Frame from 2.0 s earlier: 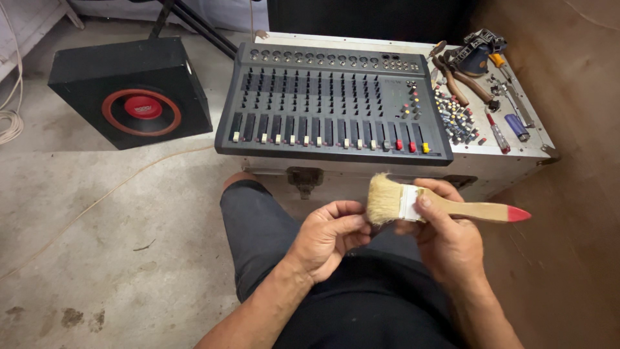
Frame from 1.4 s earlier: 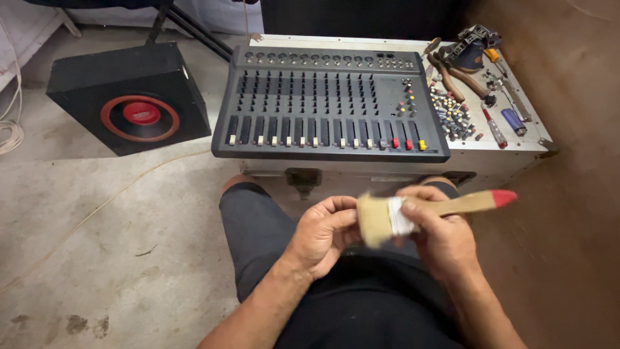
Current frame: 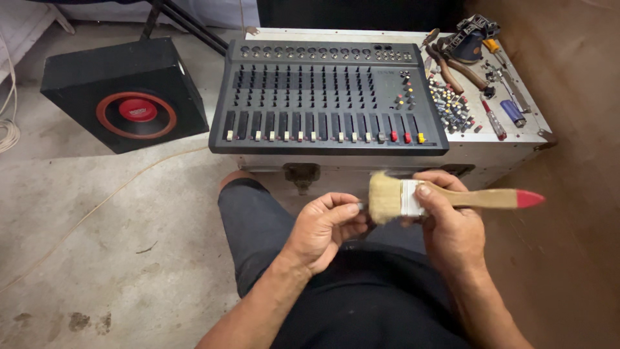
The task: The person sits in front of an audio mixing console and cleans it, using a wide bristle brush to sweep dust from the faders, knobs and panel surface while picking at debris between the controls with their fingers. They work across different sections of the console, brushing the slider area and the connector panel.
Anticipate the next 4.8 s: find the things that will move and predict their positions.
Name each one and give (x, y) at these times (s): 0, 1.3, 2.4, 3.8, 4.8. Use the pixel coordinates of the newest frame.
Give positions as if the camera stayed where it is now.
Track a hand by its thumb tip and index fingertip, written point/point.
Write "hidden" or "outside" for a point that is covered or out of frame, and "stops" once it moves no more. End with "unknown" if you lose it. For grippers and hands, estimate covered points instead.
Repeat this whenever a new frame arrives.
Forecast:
wooden paintbrush with red tip: (442, 198) (429, 199) (437, 205) stops
right hand: (423, 190)/(418, 181) (417, 195)/(408, 182) (418, 199)/(410, 193) (415, 204)/(408, 200) (416, 197)/(408, 188)

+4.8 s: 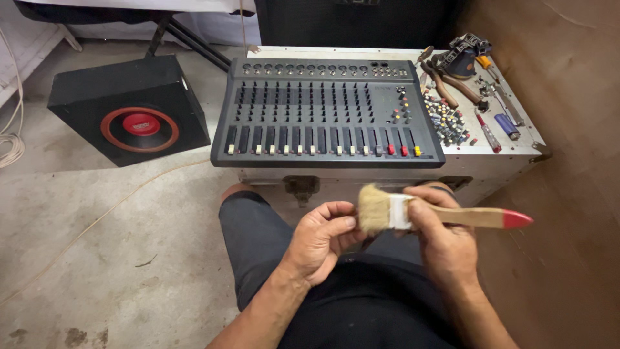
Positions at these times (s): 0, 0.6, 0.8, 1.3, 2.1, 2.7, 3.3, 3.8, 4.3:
right hand: (414, 208)/(406, 200) (412, 214)/(406, 212) (416, 206)/(410, 200) (410, 213)/(402, 210) (418, 207)/(412, 204) (419, 206)/(411, 195) (413, 208)/(406, 202) (419, 209)/(411, 208) (410, 215)/(403, 215)

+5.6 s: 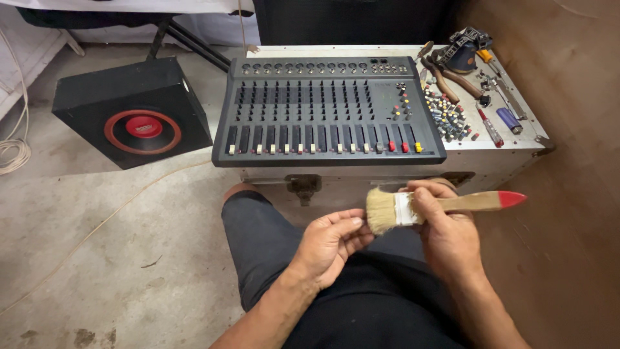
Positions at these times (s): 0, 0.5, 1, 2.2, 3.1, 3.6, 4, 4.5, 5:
wooden paintbrush with red tip: (434, 206) (417, 221) (440, 205) (437, 206) (418, 222) (445, 192) (443, 188) (430, 177) (427, 156)
small grey knob cap with red top: hidden (356, 211) (363, 219) (359, 214) (357, 207) (348, 196) (365, 180) (357, 180) (349, 164)
left hand: (355, 219)/(366, 214) (345, 211)/(352, 205) (352, 217)/(356, 213) (347, 215)/(352, 209) (346, 209)/(348, 202) (337, 195)/(345, 186) (353, 177)/(358, 174) (347, 180)/(353, 178) (342, 164)/(345, 161)
right hand: (422, 191)/(413, 185) (397, 214)/(390, 213) (421, 195)/(414, 187) (426, 196)/(416, 185) (404, 217)/(398, 208) (436, 185)/(427, 177) (433, 181)/(428, 172) (422, 170)/(421, 162) (435, 146)/(424, 139)

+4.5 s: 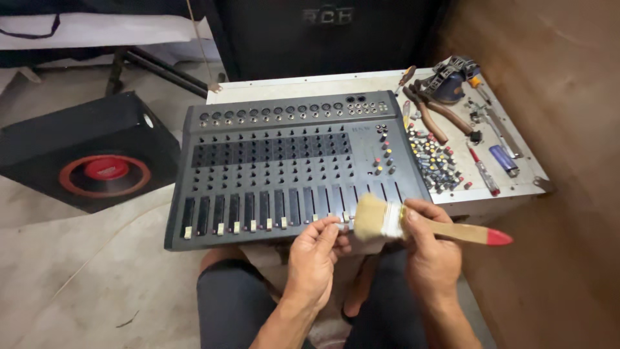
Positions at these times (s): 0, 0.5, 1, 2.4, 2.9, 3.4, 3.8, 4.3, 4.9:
wooden paintbrush with red tip: (420, 225) (416, 199) (379, 195) (390, 204) (394, 202) (391, 212) (394, 213) (397, 199) (402, 195)
small grey knob cap with red top: (342, 226) (332, 209) (316, 187) (320, 196) (326, 199) (331, 200) (336, 195) (340, 197) (343, 193)
left hand: (331, 228)/(337, 223) (324, 211)/(328, 206) (310, 189)/(312, 184) (316, 198)/(319, 190) (324, 201)/(324, 193) (330, 202)/(331, 194) (333, 200)/(332, 193) (336, 200)/(337, 194) (338, 195)/(339, 191)
right hand: (411, 218)/(410, 207) (424, 190)/(411, 178) (369, 191)/(373, 175) (379, 198)/(382, 188) (387, 195)/(387, 182) (382, 206)/(379, 194) (384, 205)/(381, 194) (389, 192)/(388, 181) (392, 189)/(392, 178)

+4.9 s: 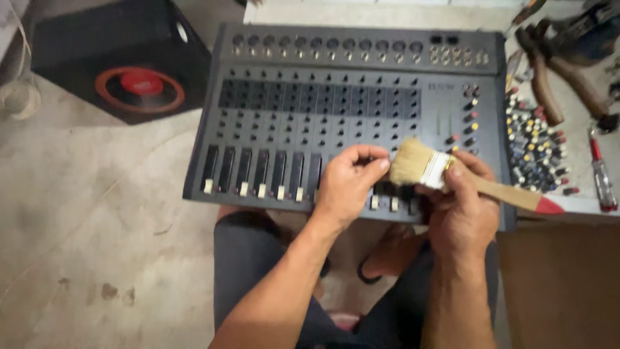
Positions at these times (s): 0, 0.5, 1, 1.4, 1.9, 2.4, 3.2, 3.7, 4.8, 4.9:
wooden paintbrush with red tip: (465, 179) (477, 175) (474, 181) (474, 179) (475, 171) (472, 177) (477, 184) (476, 183) (455, 197) (450, 196)
small grey knob cap with red top: (390, 161) (398, 153) hidden hidden hidden hidden hidden hidden (386, 167) (380, 168)
left hand: (383, 163)/(385, 157) (393, 154)/(393, 147) (394, 152)/(395, 143) (398, 150)/(399, 141) (399, 151)/(398, 143) (403, 150)/(403, 144) (402, 148)/(402, 143) (403, 147)/(405, 142) (376, 166)/(381, 158) (371, 164)/(380, 158)
right hand: (455, 170)/(457, 155) (468, 170)/(468, 158) (464, 176)/(460, 162) (473, 172)/(467, 157) (469, 162)/(468, 152) (466, 170)/(465, 166) (475, 176)/(470, 174) (476, 179)/(471, 172) (443, 185)/(435, 179) (441, 181)/(433, 176)

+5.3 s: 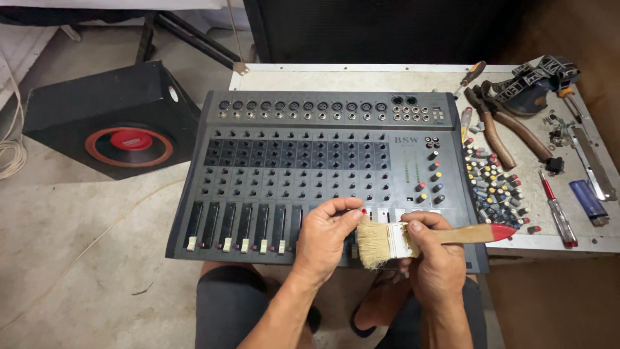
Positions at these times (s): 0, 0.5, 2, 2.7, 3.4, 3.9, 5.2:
wooden paintbrush with red tip: (426, 238) (438, 224) (425, 236) (426, 242) (433, 235) (423, 237) (433, 231)
right hand: (416, 224)/(408, 220) (439, 215)/(431, 200) (419, 221)/(412, 212) (415, 230)/(407, 224) (427, 219)/(420, 210) (412, 222)/(408, 214) (427, 217)/(421, 207)

